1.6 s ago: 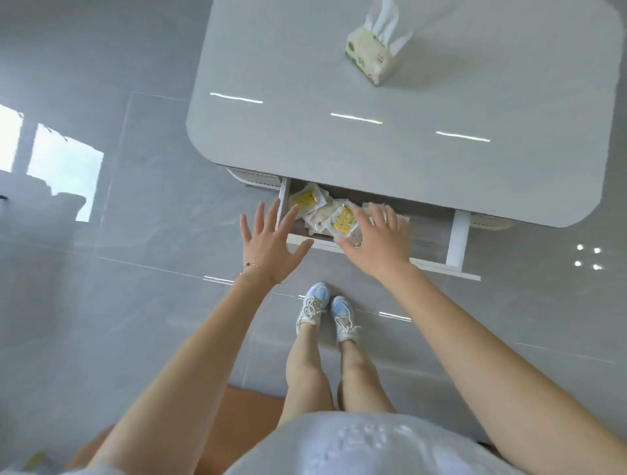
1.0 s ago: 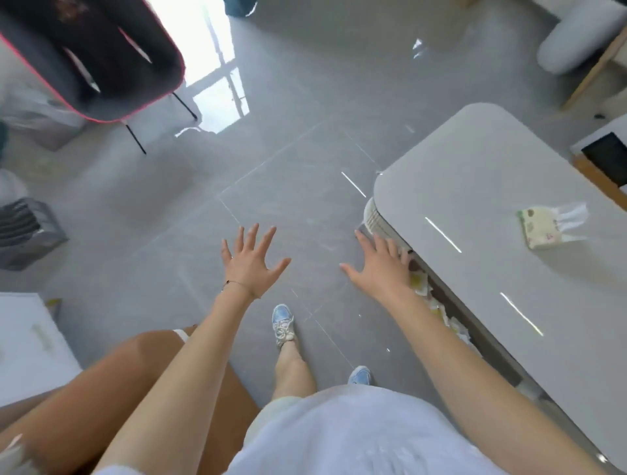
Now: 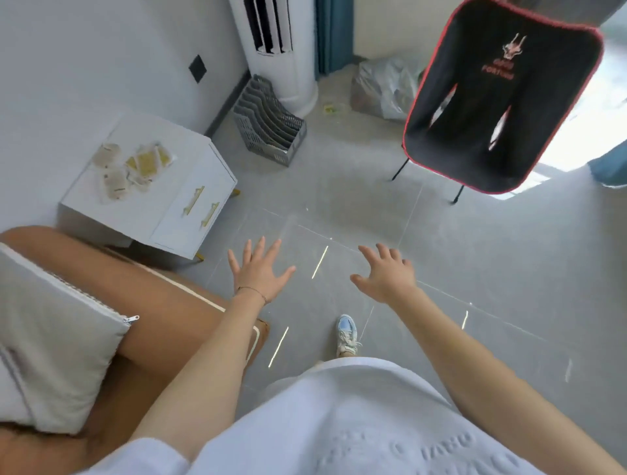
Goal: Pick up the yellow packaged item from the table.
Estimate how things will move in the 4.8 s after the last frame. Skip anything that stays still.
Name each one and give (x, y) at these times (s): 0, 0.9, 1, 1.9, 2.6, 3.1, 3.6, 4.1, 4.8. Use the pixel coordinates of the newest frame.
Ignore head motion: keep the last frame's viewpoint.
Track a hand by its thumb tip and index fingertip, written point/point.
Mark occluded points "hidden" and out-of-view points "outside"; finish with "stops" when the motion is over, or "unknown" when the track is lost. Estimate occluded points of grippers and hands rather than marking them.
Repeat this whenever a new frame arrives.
bunch of beige snack packets: (115, 182) (115, 182) (115, 182) (115, 182) (119, 177) (120, 173) (121, 177) (123, 191) (118, 237)
bunch of yellow snack packets: (147, 163) (147, 163) (147, 163) (147, 163) (150, 156) (153, 154) (152, 155) (149, 154) (99, 203)
left hand: (293, 264)/(277, 236) (146, 165)/(124, 158) (132, 158)/(110, 154) (112, 176)/(95, 183) (125, 180)/(112, 187) (125, 178)/(113, 183) (125, 177)/(113, 183) (122, 196)/(114, 199) (115, 236)/(115, 251)
right hand: (353, 271)/(362, 243) (175, 136)/(175, 113) (161, 128)/(160, 106) (141, 142)/(139, 125) (154, 157)/(158, 132) (155, 152)/(158, 145) (156, 153)/(156, 149) (156, 151)/(153, 151) (104, 191)/(96, 197)

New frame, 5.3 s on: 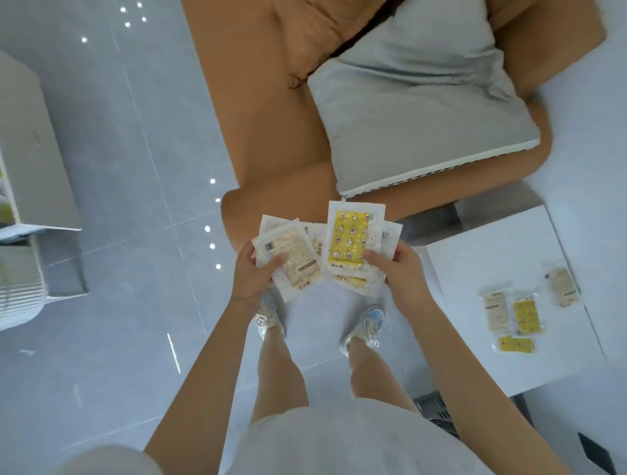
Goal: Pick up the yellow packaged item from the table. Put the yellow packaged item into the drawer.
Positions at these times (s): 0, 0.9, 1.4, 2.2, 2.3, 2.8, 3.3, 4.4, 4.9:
bunch of beige snack packets: (291, 256) (37, 237) outside outside outside outside outside outside hidden
bunch of yellow snack packets: (354, 241) (68, 194) outside outside outside outside outside outside hidden
left hand: (286, 256)/(273, 243) (34, 242)/(27, 237) outside outside outside outside outside outside outside
right hand: (363, 256)/(365, 240) (87, 203)/(92, 189) outside outside outside outside outside outside outside

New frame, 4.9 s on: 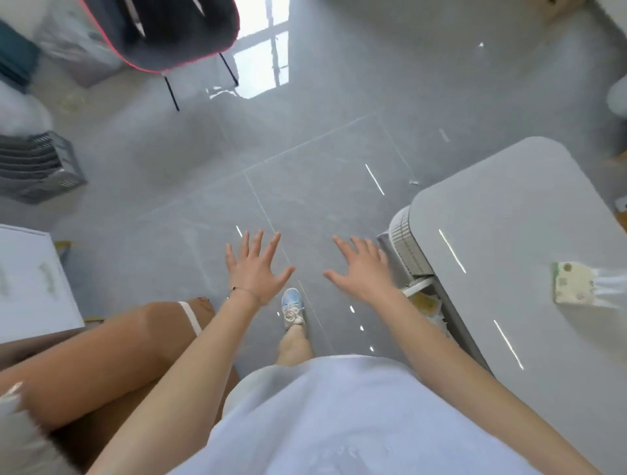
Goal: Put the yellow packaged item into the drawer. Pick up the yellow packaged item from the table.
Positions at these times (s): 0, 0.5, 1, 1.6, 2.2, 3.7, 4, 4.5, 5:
left hand: (292, 262)/(277, 229) (166, 194)/(141, 174) (22, 178)/outside outside outside outside outside outside outside
right hand: (326, 269)/(337, 234) (188, 174)/(189, 143) (42, 132)/(26, 112) outside outside outside outside outside outside

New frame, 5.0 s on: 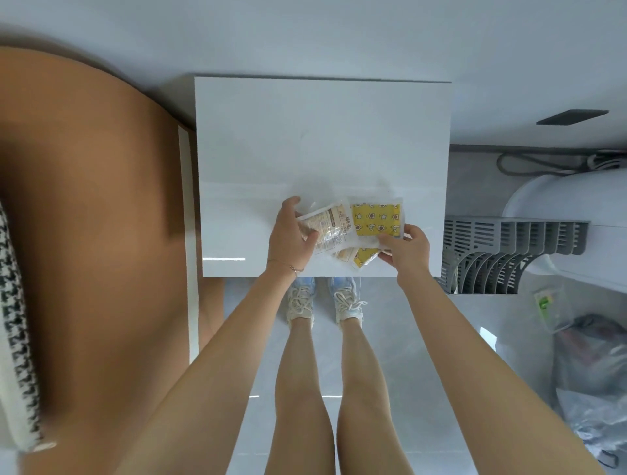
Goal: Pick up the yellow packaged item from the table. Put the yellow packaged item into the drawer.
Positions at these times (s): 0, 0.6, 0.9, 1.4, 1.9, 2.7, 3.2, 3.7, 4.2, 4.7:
pair of beige snack packets: (327, 226) (270, 262) (194, 304) outside outside outside outside outside outside outside
pair of yellow snack packets: (375, 223) (335, 240) (275, 250) (36, 466) outside outside outside outside outside outside
left hand: (312, 230)/(304, 204) (265, 269)/(252, 265) (197, 319)/(171, 317) outside outside outside outside outside outside outside
right hand: (380, 237)/(391, 228) (345, 251)/(349, 234) (292, 260)/(290, 238) outside/(34, 443) outside outside outside outside outside outside

